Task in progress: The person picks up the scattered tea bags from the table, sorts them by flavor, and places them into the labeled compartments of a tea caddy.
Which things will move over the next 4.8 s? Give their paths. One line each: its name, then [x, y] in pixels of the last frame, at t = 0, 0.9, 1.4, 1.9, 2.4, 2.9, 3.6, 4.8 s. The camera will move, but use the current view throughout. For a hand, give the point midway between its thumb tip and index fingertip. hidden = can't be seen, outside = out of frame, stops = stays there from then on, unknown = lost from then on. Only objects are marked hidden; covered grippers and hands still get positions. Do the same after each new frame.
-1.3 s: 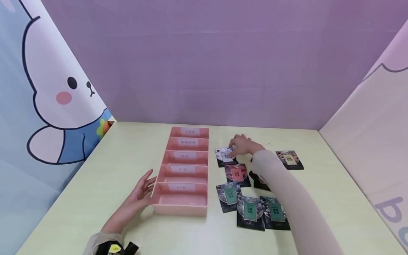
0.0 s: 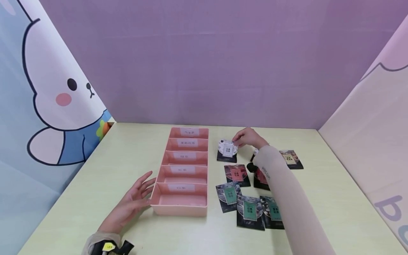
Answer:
white and black tea bag: [228, 151] [223, 141] [220, 135] [209, 135] [193, 150] [183, 170] [183, 192] [191, 203]
right hand: [232, 143] [231, 134] [228, 127] [217, 127] [201, 140] [189, 157] [187, 181] [200, 206]

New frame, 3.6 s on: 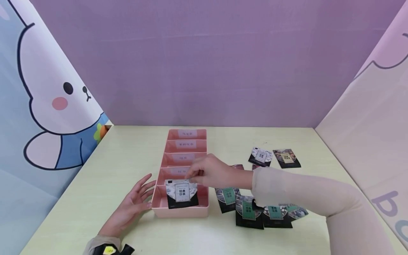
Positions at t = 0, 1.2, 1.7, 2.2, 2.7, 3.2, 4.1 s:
white and black tea bag: [182, 193] [190, 203] stops
right hand: [186, 182] [199, 206] [199, 208] [199, 208] [205, 190] [221, 166] [252, 151]

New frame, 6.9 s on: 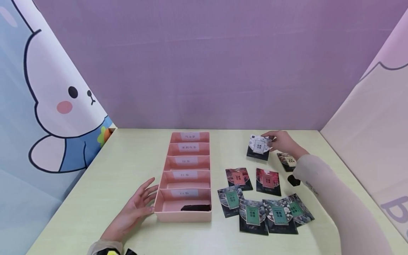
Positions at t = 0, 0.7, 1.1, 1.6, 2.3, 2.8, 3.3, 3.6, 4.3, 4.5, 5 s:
white and black tea bag: [259, 147] [248, 145] [240, 147] [229, 150] [212, 157] [188, 175] [175, 190] [171, 200] [166, 211] [168, 211] [170, 208]
right hand: [264, 141] [254, 138] [245, 140] [234, 141] [217, 148] [193, 165] [178, 182] [174, 194] [173, 214] [176, 218] [179, 219]

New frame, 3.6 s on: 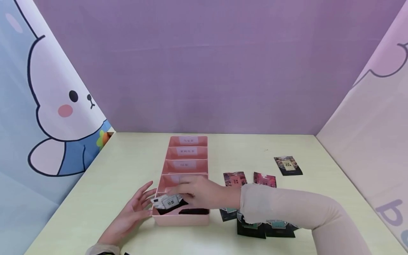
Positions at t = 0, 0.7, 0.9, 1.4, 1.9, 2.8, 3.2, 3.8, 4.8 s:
white and black tea bag: [170, 203] [165, 213] [166, 213] [168, 211] [169, 209] [178, 209] stops
right hand: [173, 196] [172, 216] [174, 220] [178, 221] [179, 222] [190, 207] [212, 180] [243, 157] [284, 156]

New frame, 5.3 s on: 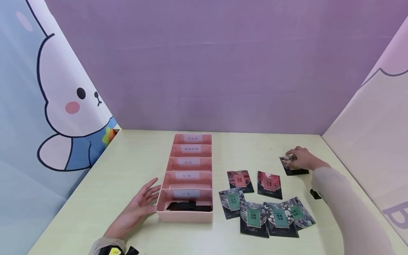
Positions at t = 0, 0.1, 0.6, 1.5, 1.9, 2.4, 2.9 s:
yellow and black tea bag: [294, 165] [294, 165] [288, 162] [279, 152] [269, 141] [241, 136] hidden
right hand: [286, 159] [287, 159] [291, 155] [286, 142] [277, 132] [247, 127] unknown

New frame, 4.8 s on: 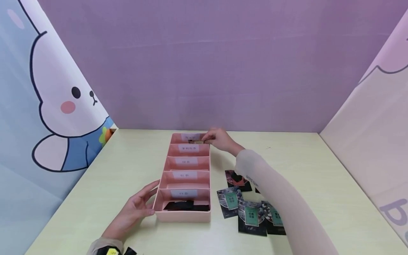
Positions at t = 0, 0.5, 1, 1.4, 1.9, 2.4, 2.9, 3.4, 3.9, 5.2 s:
red and black tea bag: [237, 181] [237, 181] [237, 181] [237, 181] [237, 181] [238, 181] [237, 178] [238, 174] [238, 169] [224, 152]
right hand: [202, 142] [202, 146] [202, 146] [203, 146] [218, 154] [230, 169] [238, 177] [238, 173] [241, 162] [228, 144]

